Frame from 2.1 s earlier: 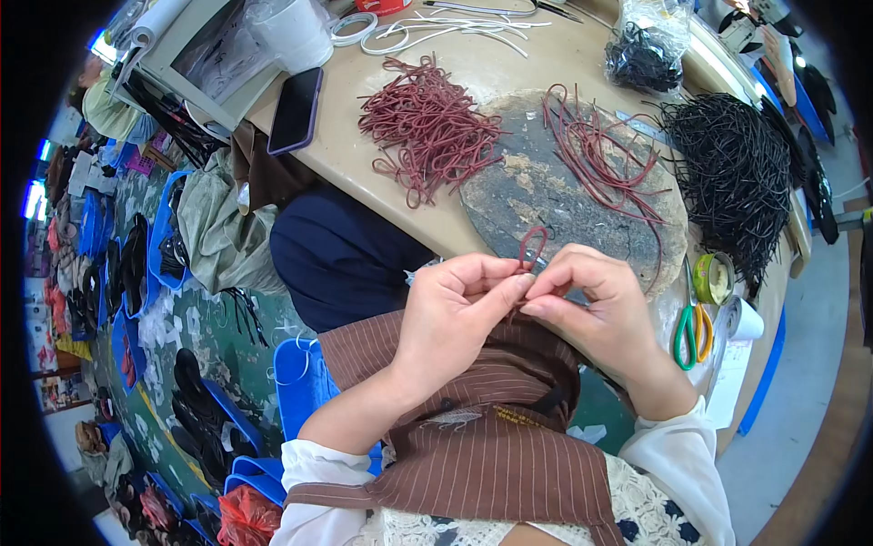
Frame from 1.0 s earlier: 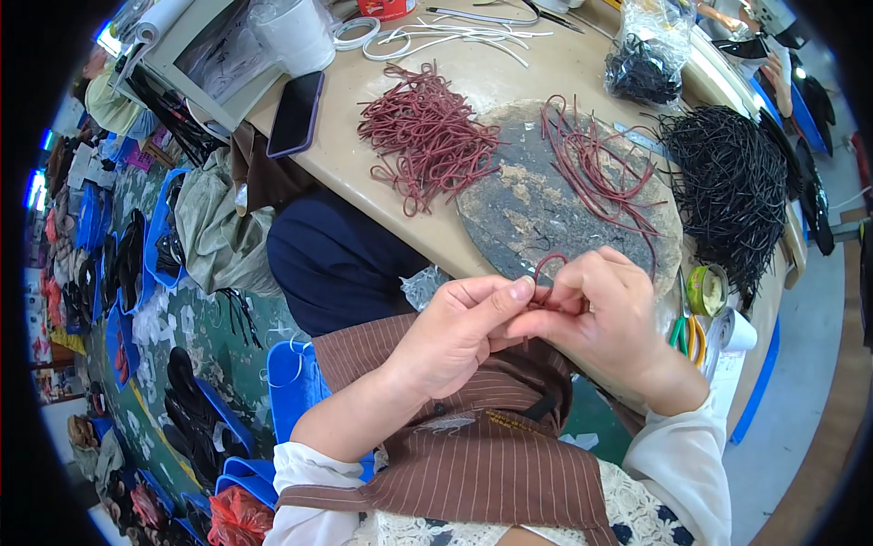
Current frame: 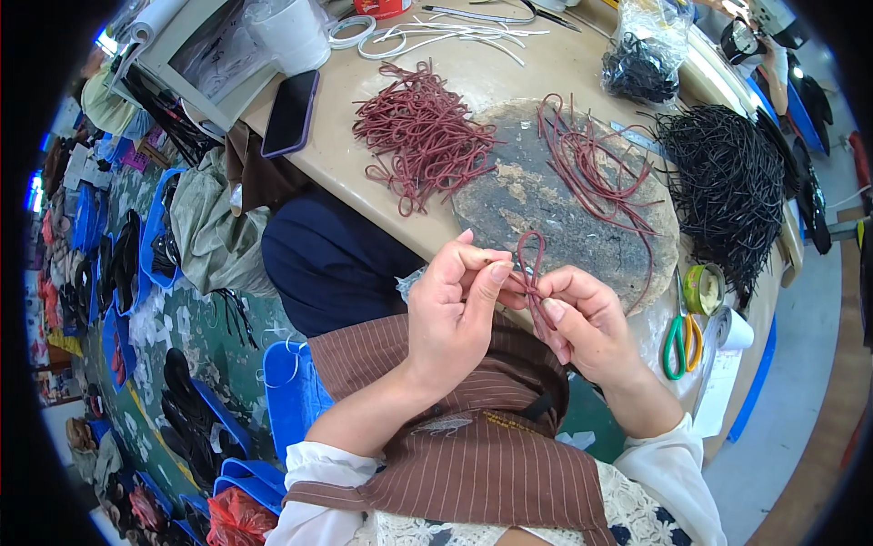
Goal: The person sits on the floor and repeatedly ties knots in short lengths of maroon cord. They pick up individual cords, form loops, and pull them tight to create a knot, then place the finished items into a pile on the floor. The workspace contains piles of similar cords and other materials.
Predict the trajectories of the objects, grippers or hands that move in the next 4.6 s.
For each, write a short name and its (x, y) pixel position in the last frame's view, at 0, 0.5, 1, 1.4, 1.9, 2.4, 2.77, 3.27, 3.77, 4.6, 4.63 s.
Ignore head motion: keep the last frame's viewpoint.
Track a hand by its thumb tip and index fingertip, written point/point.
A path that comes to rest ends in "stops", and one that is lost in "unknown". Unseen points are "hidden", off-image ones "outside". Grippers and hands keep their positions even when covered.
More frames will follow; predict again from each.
maroon cord: (531, 283) (548, 325) (565, 278) (566, 295) (563, 299) (559, 302) (559, 306) hidden hidden hidden hidden
maroon cord: hidden hidden hidden hidden hidden hidden hidden hidden (554, 235) (616, 149) (615, 142)
left hand: (499, 270)/(501, 265) (557, 304)/(549, 322) (563, 268)/(563, 275) (561, 273)/(568, 286) (552, 282)/(557, 293) (558, 283)/(563, 292) (557, 286)/(562, 294) (454, 143)/(449, 121) (517, 268)/(532, 246) (593, 140)/(598, 136) (593, 137)/(599, 132)
right hand: (550, 305)/(535, 300) (574, 310)/(571, 298) (596, 267)/(582, 257) (606, 284)/(595, 277) (622, 281)/(592, 280) (592, 288)/(582, 276) (596, 289)/(585, 284) (579, 227)/(578, 207) (583, 247)/(586, 241) (628, 163)/(620, 151) (632, 160)/(621, 150)

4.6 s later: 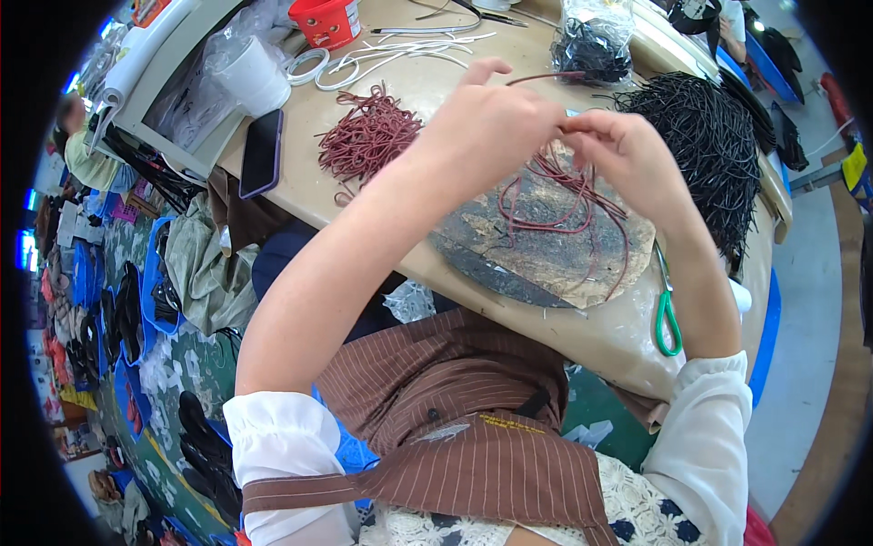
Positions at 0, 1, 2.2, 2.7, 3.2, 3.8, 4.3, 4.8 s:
maroon cord: (559, 130) (514, 210) (503, 288) (508, 282) (534, 320) (503, 269) (476, 272) (490, 277)
left hand: (535, 130)/(541, 123) (494, 208)/(510, 199) (493, 302)/(505, 304) (501, 286)/(515, 279) (521, 347)/(486, 238) (494, 294)/(498, 273) (460, 271)/(482, 272) (475, 282)/(496, 279)
right hand: (579, 144)/(568, 136) (526, 193)/(514, 183) (543, 299)/(537, 292) (532, 286)/(524, 276) (534, 281)/(532, 267) (522, 323)/(511, 307) (492, 297)/(506, 294) (509, 302)/(521, 292)

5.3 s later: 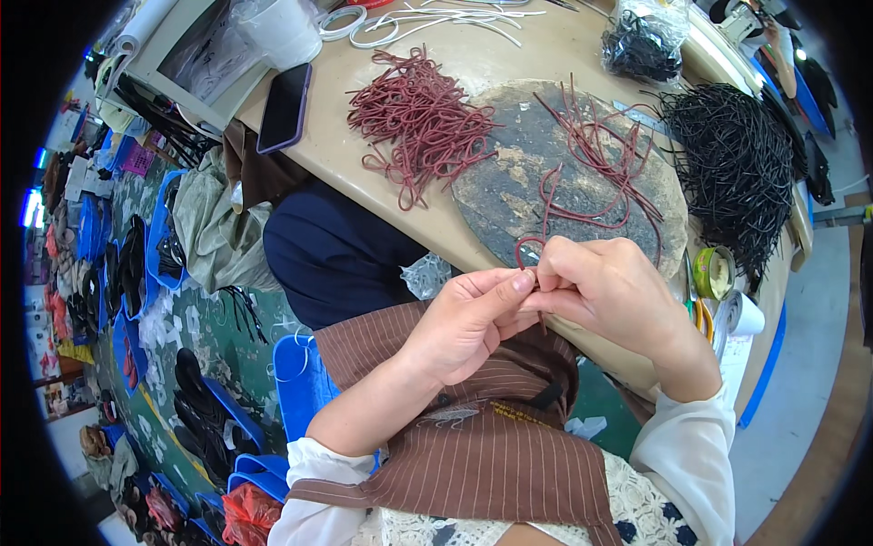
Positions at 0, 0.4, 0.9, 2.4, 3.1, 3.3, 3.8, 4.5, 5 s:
maroon cord: (529, 259) (532, 261) (534, 261) (561, 305) (567, 274) (570, 283) (563, 297) hidden hidden
maroon cord: (547, 221) (547, 221) (547, 221) (547, 221) (547, 221) (547, 221) (547, 221) (547, 221) (538, 237)
left hand: (518, 276)/(544, 276) (509, 251)/(527, 243) (502, 234)/(512, 235) (518, 274)/(543, 285) (565, 251)/(573, 258) (569, 266)/(575, 275) (573, 279)/(573, 288) (441, 117)/(432, 92) (510, 232)/(537, 205)
right hand: (533, 304)/(560, 283) (547, 282)/(559, 263) (549, 280)/(549, 278) (579, 286)/(580, 285) (611, 250)/(592, 241) (617, 256)/(598, 255) (600, 280)/(589, 271) (575, 243)/(587, 229) (548, 251)/(562, 233)

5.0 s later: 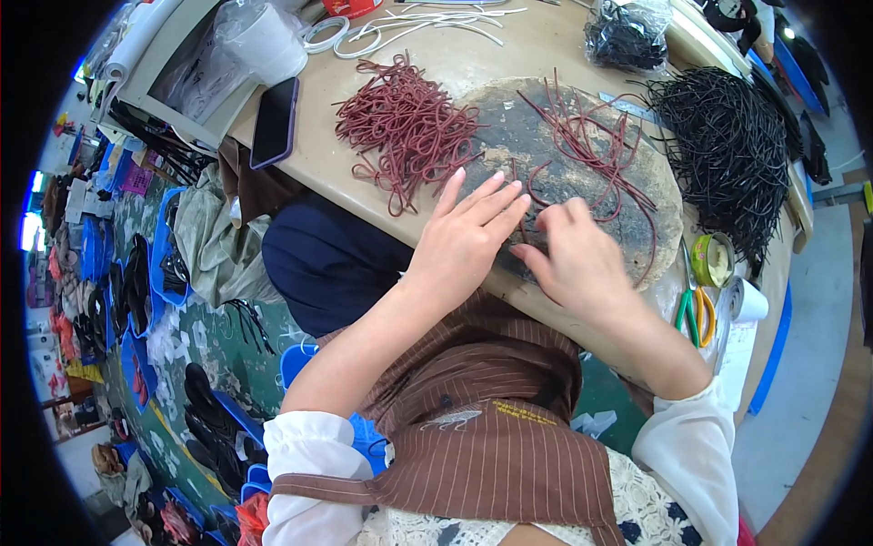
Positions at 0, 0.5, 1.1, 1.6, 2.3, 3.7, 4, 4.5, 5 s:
maroon cord: (524, 235) (537, 293) (527, 256) (521, 251) (508, 265) (516, 261) (499, 244) (511, 248) (508, 260)
left hand: (500, 231)/(525, 203) (507, 275)/(526, 250) (521, 247)/(538, 250) (525, 248)/(536, 246) (514, 270)/(533, 267) (514, 273)/(522, 254) (495, 253)/(510, 249) (505, 258)/(524, 257) (496, 255)/(517, 247)
right hand: (540, 248)/(552, 229) (570, 289)/(558, 292) (548, 234)/(542, 222) (541, 217)/(537, 184) (549, 263)/(546, 254) (533, 306)/(536, 291) (511, 280)/(524, 280) (528, 282)/(551, 274) (524, 281)/(543, 264)

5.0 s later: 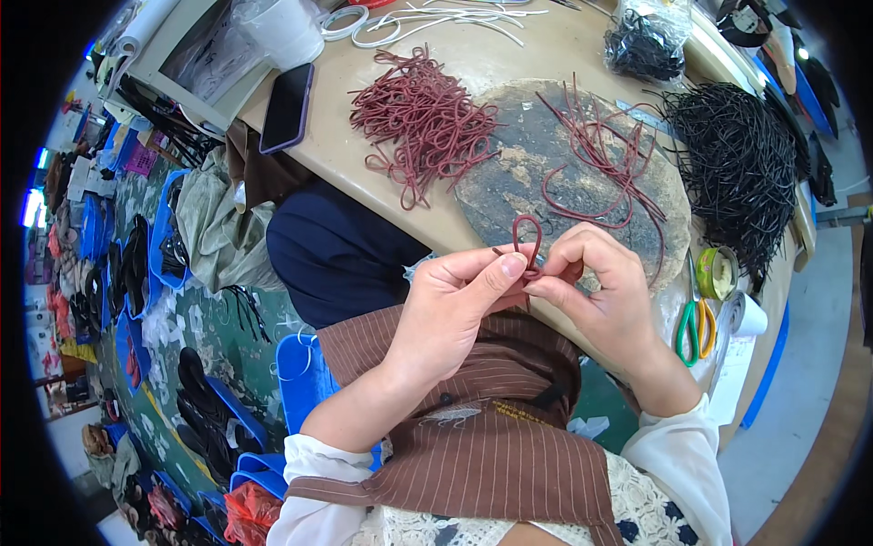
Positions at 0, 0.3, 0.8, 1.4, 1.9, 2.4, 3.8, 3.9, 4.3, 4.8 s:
maroon cord: (529, 262) (528, 264) (536, 290) (551, 277) (561, 278) (557, 285) (554, 263) (553, 260) (554, 264) hidden
maroon cord: (573, 213) (573, 213) (573, 213) (573, 213) (573, 213) (573, 213) (573, 213) (573, 213) (573, 213) (558, 201)
left hand: (510, 255)/(529, 249) (501, 247)/(517, 245) (497, 274)/(519, 278) (551, 260)/(561, 271) (551, 265)/(560, 275) (561, 272)/(564, 283) (535, 247)/(538, 253) (533, 249)/(536, 255) (531, 255)/(538, 261) (512, 198)/(530, 178)
right hand: (536, 283)/(556, 267) (539, 282)/(547, 274) (564, 289)/(558, 288) (582, 246)/(567, 234) (642, 230)/(585, 247) (587, 268)/(577, 254) (561, 274)/(580, 244) (558, 272)/(583, 238) (560, 273)/(582, 233) (565, 200)/(570, 191)

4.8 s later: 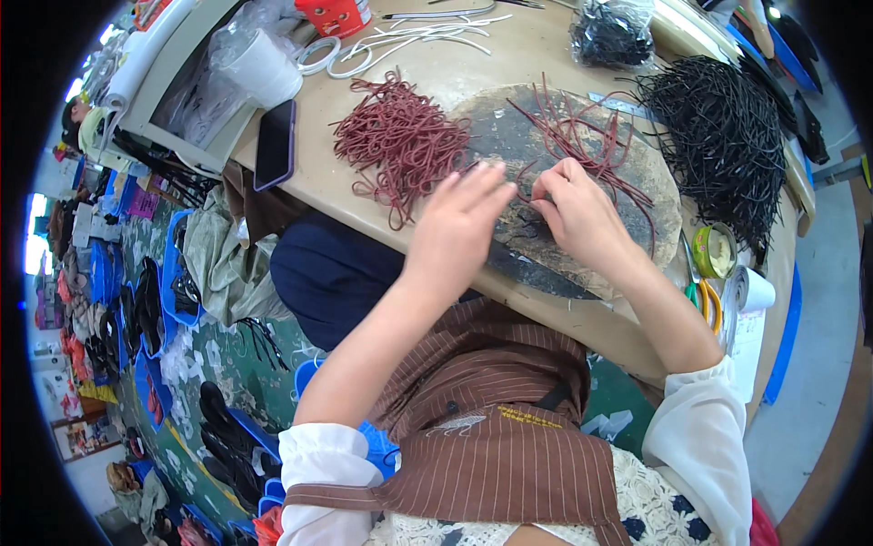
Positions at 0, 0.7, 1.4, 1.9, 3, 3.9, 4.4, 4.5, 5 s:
maroon cord: (535, 205) (528, 222) (511, 233) (472, 235) (525, 265) (528, 276) (507, 259) (510, 258) (518, 271)
left hand: (491, 208)/(506, 186) (502, 227)/(519, 216) (506, 233)/(522, 223) (463, 228)/(480, 221) (518, 269)/(534, 273) (519, 298)/(514, 240) (495, 272)/(508, 265) (496, 268)/(513, 265) (485, 262)/(518, 267)
right hand: (545, 202)/(548, 193) (539, 233)/(527, 199) (529, 198)/(516, 159) (519, 267)/(508, 237) (551, 273)/(544, 261) (568, 324)/(554, 302) (513, 299)/(529, 295) (515, 297)/(537, 295) (517, 307)/(551, 284)

